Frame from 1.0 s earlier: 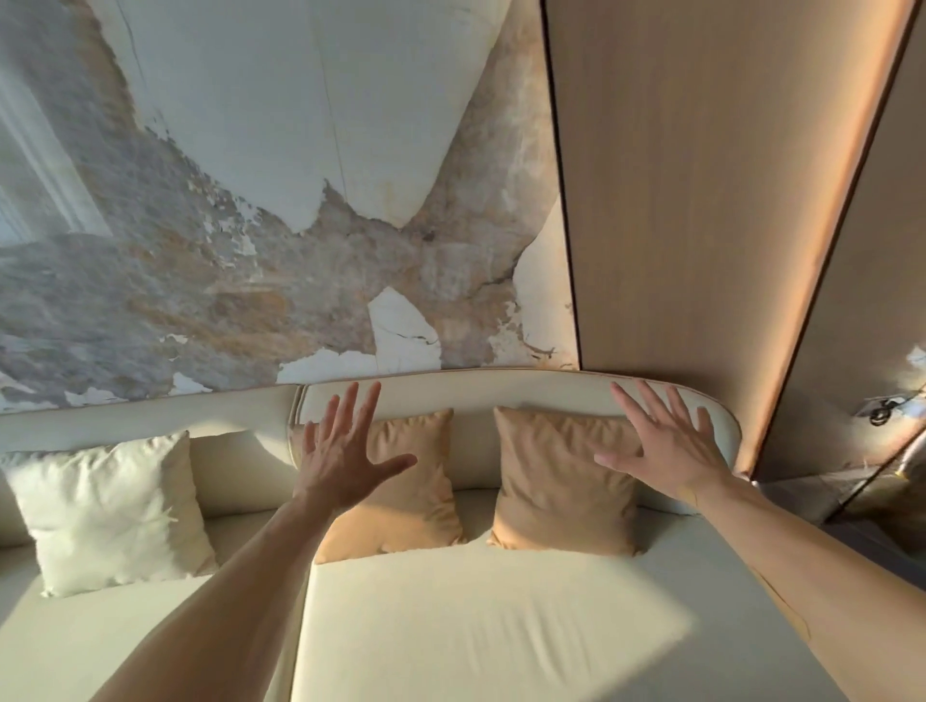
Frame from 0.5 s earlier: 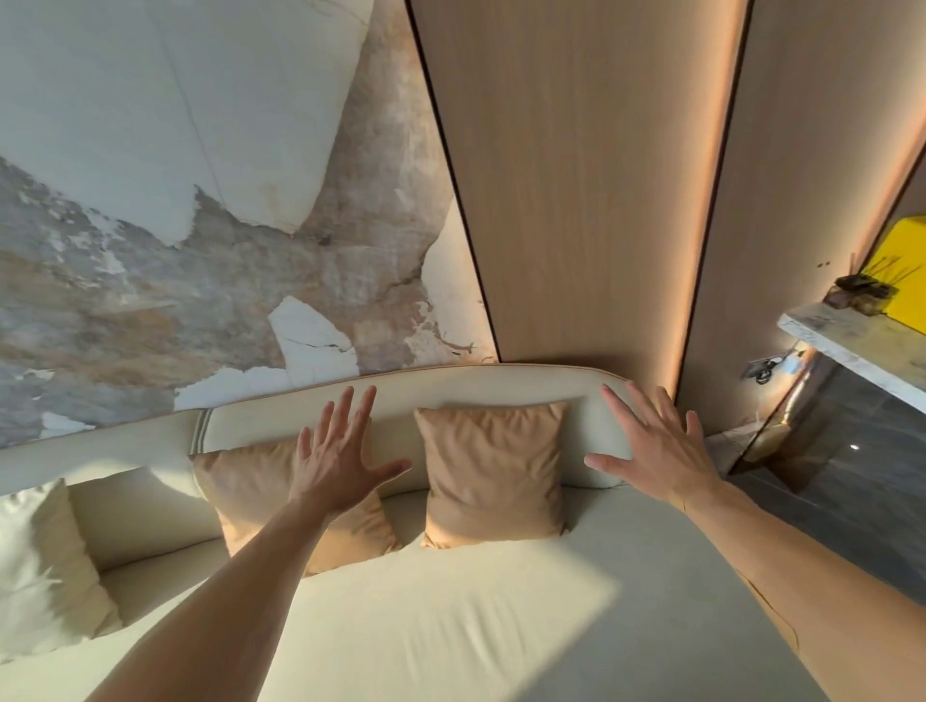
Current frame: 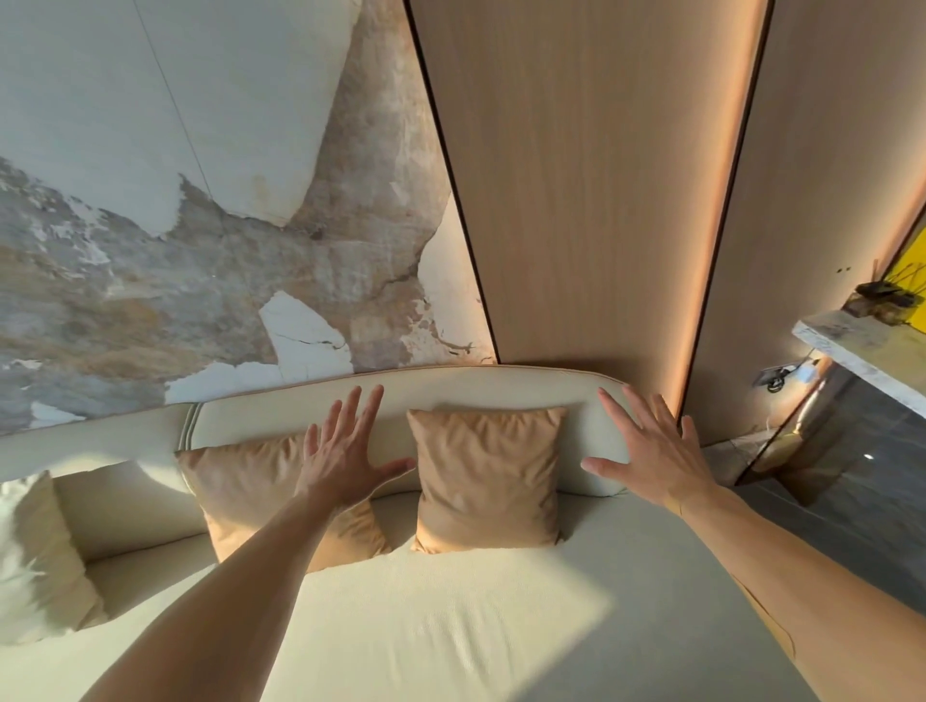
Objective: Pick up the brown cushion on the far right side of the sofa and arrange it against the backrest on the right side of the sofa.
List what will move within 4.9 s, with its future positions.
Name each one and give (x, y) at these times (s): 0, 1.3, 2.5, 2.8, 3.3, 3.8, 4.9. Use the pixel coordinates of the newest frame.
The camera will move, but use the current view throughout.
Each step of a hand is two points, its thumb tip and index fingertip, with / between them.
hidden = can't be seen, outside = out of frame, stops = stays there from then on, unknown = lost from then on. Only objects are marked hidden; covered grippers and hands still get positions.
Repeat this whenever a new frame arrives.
brown square cushion: (486, 479) (493, 471) (556, 464) (557, 463) (553, 465) (554, 467) (535, 466)
left hand: (414, 459)/(374, 383) (466, 494)/(421, 456) (521, 496)/(487, 445) (521, 493)/(489, 445) (519, 487)/(485, 444) (519, 483)/(486, 444) (511, 486)/(474, 445)
right hand: (582, 457)/(604, 388) (524, 491)/(557, 455) (581, 496)/(615, 466) (582, 495)/(616, 465) (580, 493)/(618, 465) (581, 484)/(614, 459) (558, 485)/(590, 463)

